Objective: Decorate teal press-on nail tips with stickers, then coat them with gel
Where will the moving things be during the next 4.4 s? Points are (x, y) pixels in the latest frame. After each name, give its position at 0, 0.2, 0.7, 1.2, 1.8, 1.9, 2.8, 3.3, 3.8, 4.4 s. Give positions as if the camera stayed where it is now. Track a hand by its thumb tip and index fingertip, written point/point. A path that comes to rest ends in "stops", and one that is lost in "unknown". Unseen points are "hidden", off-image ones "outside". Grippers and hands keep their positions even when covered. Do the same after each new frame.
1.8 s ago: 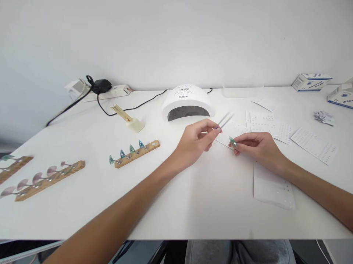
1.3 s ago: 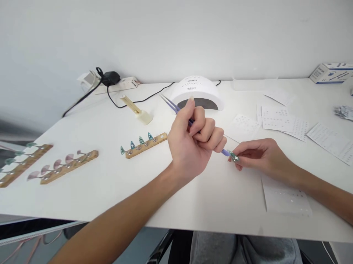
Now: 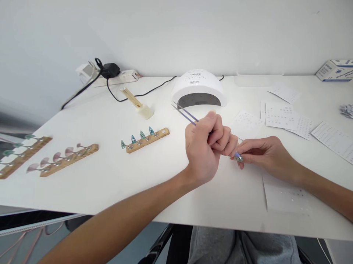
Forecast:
blue tweezers: (203, 129) (192, 114) (220, 122) (218, 128) (202, 130) stops
teal nail tip on a metal peg: (239, 158) (236, 155) (255, 133) (256, 132) (257, 130) (258, 130) (173, 115) (159, 127) stops
wooden stand with teal nail tips: (148, 140) (148, 140) (148, 140) (148, 140) (148, 140) (148, 140) (148, 140) (148, 140) (148, 140) (88, 154)
left hand: (214, 102)/(206, 141) (202, 91)/(194, 121) (218, 124)/(222, 127) (222, 128)/(224, 126) (252, 135)/(255, 132) (251, 135)/(254, 132) (32, 88)/(21, 75) (51, 89)/(47, 79) (57, 91)/(52, 79) (57, 92)/(53, 81)
right hand: (236, 158)/(233, 159) (235, 157)/(234, 158) (254, 137)/(252, 134) (254, 137)/(248, 135) (255, 136)/(247, 132) (254, 135)/(247, 131) (168, 122)/(173, 121) (159, 133)/(163, 130) (158, 132)/(161, 132) (158, 133)/(162, 133)

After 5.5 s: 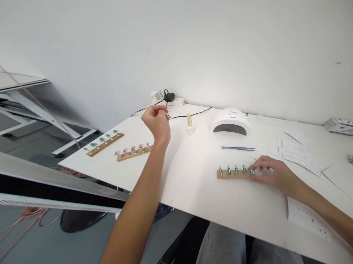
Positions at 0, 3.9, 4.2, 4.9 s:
blue tweezers: (239, 148) (239, 148) (239, 148) (247, 143)
teal nail tip on a metal peg: (252, 171) (281, 182) stops
wooden stand with teal nail tips: (236, 174) (262, 180) stops

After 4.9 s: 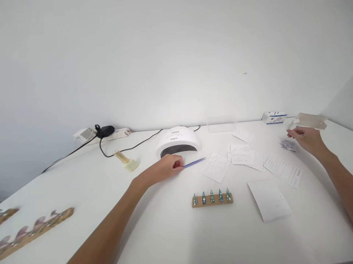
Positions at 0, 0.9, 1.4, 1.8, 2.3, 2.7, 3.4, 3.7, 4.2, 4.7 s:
blue tweezers: (190, 164) (200, 161) stops
cream gel polish bottle: (132, 165) (132, 166) (135, 165) (199, 158) (202, 167) (204, 167) (203, 169) stops
gold brush cap: (122, 157) (123, 158) (125, 158) (195, 148) (201, 161) (201, 160) (202, 163) stops
small white sticker sheet: (216, 167) (216, 167) (216, 169) (228, 153) hidden hidden hidden hidden hidden hidden
left hand: (181, 169)/(177, 172) (133, 173)/(112, 164) (141, 166)/(137, 168) (205, 164)/(200, 165) (204, 172)/(198, 175) (207, 173)/(204, 171) (207, 174)/(201, 172) stops
right hand: (288, 133)/(289, 138) (269, 138)/(270, 142) (234, 173)/(219, 169) (241, 161)/(232, 157) (198, 150)/(207, 155) (203, 153)/(210, 158) (207, 156)/(207, 162) (202, 157)/(202, 164) (211, 163)/(211, 167) (203, 162)/(211, 166)

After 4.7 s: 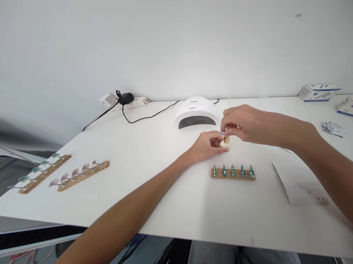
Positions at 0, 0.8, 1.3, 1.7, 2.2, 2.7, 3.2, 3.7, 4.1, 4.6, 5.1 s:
teal nail tip on a metal peg: (252, 172) (252, 172) (252, 172) (252, 172) (252, 172) (252, 172) (249, 170) (233, 173) stops
wooden stand with teal nail tips: (233, 174) (233, 174) (233, 174) (233, 174) (233, 174) (233, 174) (231, 173) (215, 177) stops
gold brush cap: (227, 136) (228, 135) (226, 134) (228, 134) (225, 130) (225, 129) (220, 126) (210, 124) (227, 146) (230, 152) (228, 148)
left hand: (229, 151)/(223, 146) (230, 150)/(224, 146) (230, 150)/(224, 146) (230, 150)/(224, 145) (234, 137)/(229, 130) (233, 131)/(231, 125) (226, 124)/(224, 118) (215, 117)/(215, 112) (235, 143)/(234, 137) (237, 150)/(239, 145) (236, 146)/(236, 141)
right hand: (228, 133)/(237, 139) (228, 137)/(228, 139) (229, 133)/(227, 137) (234, 130)/(233, 135) (225, 133)/(227, 138) (266, 173)/(260, 164) (248, 181)/(250, 173) (233, 183)/(237, 175) stops

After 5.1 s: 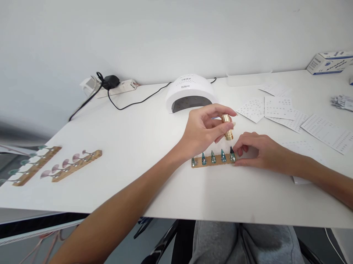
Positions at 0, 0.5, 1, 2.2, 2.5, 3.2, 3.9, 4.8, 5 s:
gold brush cap: (227, 127) (230, 132) (227, 127) (227, 128) (230, 134) (232, 131) (232, 130) (231, 131) (228, 126)
left hand: (237, 124)/(236, 119) (239, 127)/(240, 122) (237, 124)/(236, 118) (236, 126)/(238, 120) (239, 130)/(241, 127) (239, 129)/(243, 121) (241, 128)/(244, 118) (240, 130)/(242, 123) (237, 125)/(239, 118)

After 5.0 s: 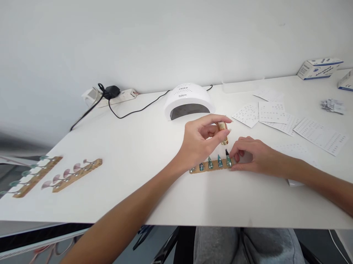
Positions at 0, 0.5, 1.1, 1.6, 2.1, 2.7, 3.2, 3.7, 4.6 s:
gold brush cap: (223, 133) (229, 142) (219, 129) (226, 140) (219, 131) (225, 137) (229, 142) (222, 134) (225, 138)
left hand: (230, 132)/(232, 125) (237, 140)/(239, 132) (226, 127)/(227, 121) (234, 138)/(235, 134) (226, 127)/(227, 122) (232, 135)/(236, 127) (236, 140)/(240, 134) (231, 131)/(231, 125) (232, 135)/(235, 129)

